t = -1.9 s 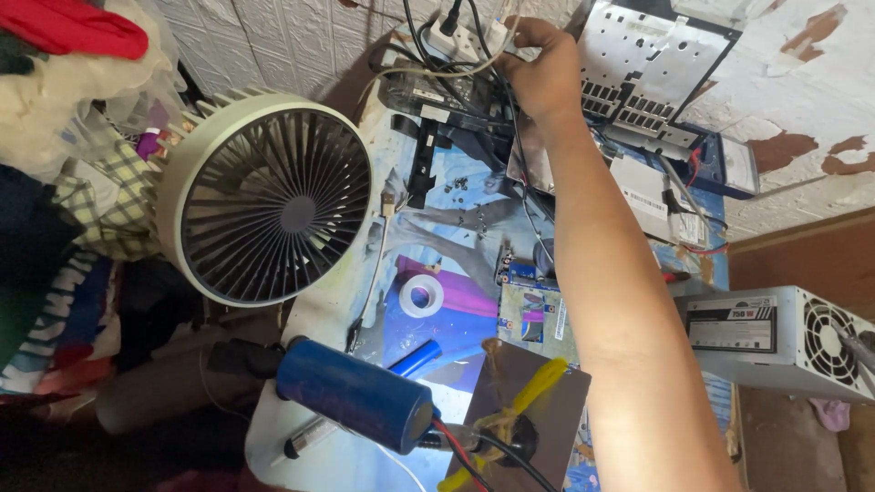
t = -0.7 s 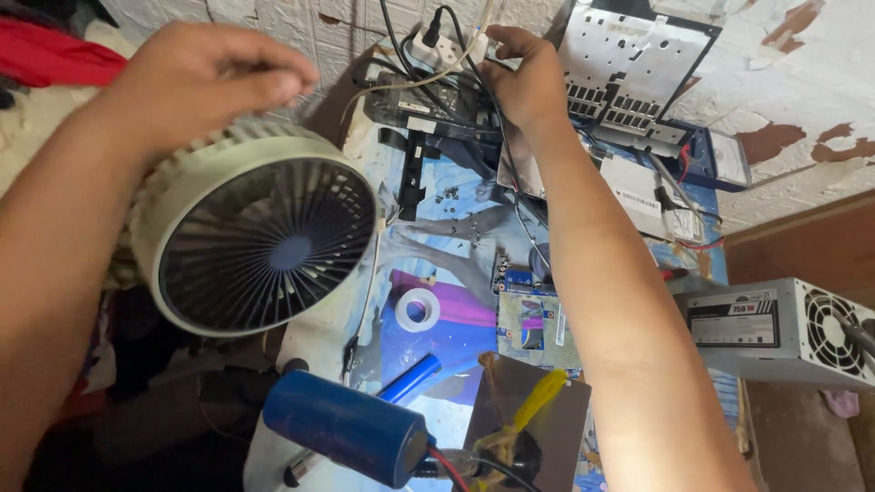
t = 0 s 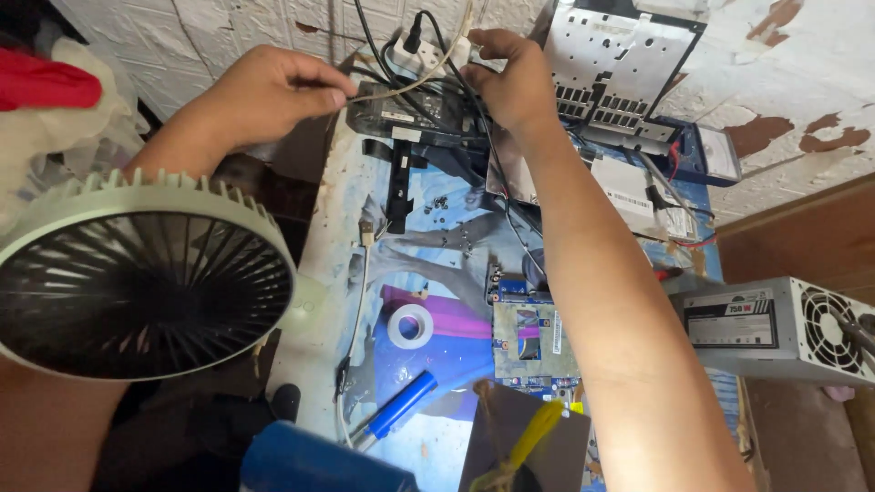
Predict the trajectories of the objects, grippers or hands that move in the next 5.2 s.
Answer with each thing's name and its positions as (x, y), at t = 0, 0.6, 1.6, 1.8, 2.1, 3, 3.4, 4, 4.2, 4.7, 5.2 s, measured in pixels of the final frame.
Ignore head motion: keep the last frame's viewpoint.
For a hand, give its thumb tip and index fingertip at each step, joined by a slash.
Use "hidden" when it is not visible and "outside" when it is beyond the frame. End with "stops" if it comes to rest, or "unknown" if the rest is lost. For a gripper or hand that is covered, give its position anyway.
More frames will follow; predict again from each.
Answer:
thin white charging cable: (366, 98) (346, 101) outside outside outside outside outside (368, 7) outside (372, 25) (383, 20)
left hand: (342, 98)/(356, 88) (283, 152)/(288, 149) outside outside outside outside outside (352, 17)/(346, 10) outside (361, 44)/(359, 39) (373, 38)/(369, 36)
right hand: (465, 66)/(471, 37) (464, 66)/(470, 36) (464, 69)/(469, 36) (464, 67)/(469, 35) (464, 68)/(469, 35) (452, 54)/(465, 46) stops

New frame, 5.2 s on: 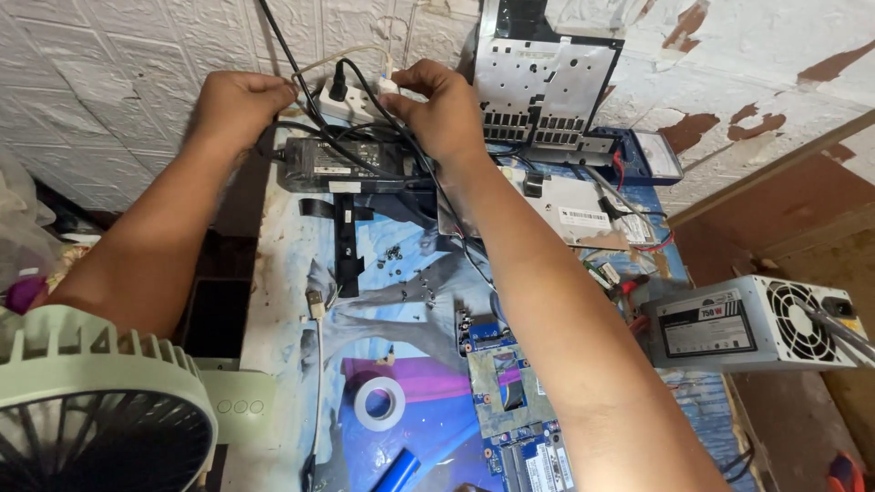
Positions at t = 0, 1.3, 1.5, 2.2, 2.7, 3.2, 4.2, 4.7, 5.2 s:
left hand: (295, 90)/(291, 88) (300, 107)/(311, 86) (300, 111)/(311, 86) (298, 109)/(295, 78) (296, 116)/(292, 114) (295, 112)/(291, 117) (229, 102)/(226, 110) (182, 134)/(192, 129) (187, 156)/(199, 145)
right hand: (380, 99)/(392, 87) (380, 96)/(391, 84) (380, 96)/(391, 85) (381, 98)/(391, 83) (382, 98)/(393, 86) (385, 104)/(394, 83) (423, 74)/(439, 48) (393, 58)/(405, 33) (389, 57)/(389, 71)

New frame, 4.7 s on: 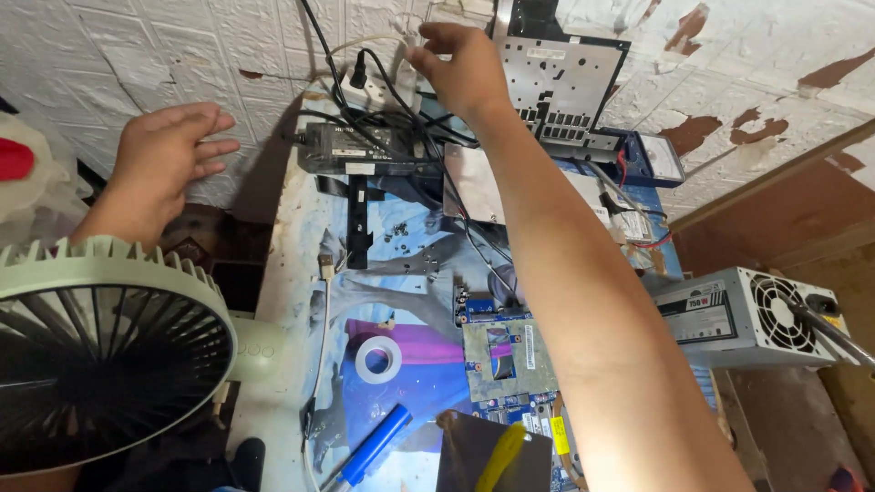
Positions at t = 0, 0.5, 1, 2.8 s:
thin white charging cable: (323, 61) (322, 66) (324, 65) (306, 146)
left hand: (214, 114)/(222, 111) (217, 134)/(228, 126) (219, 144)/(230, 135) outside
right hand: (409, 53)/(421, 31) (405, 53)/(404, 66) (406, 53)/(409, 51) outside

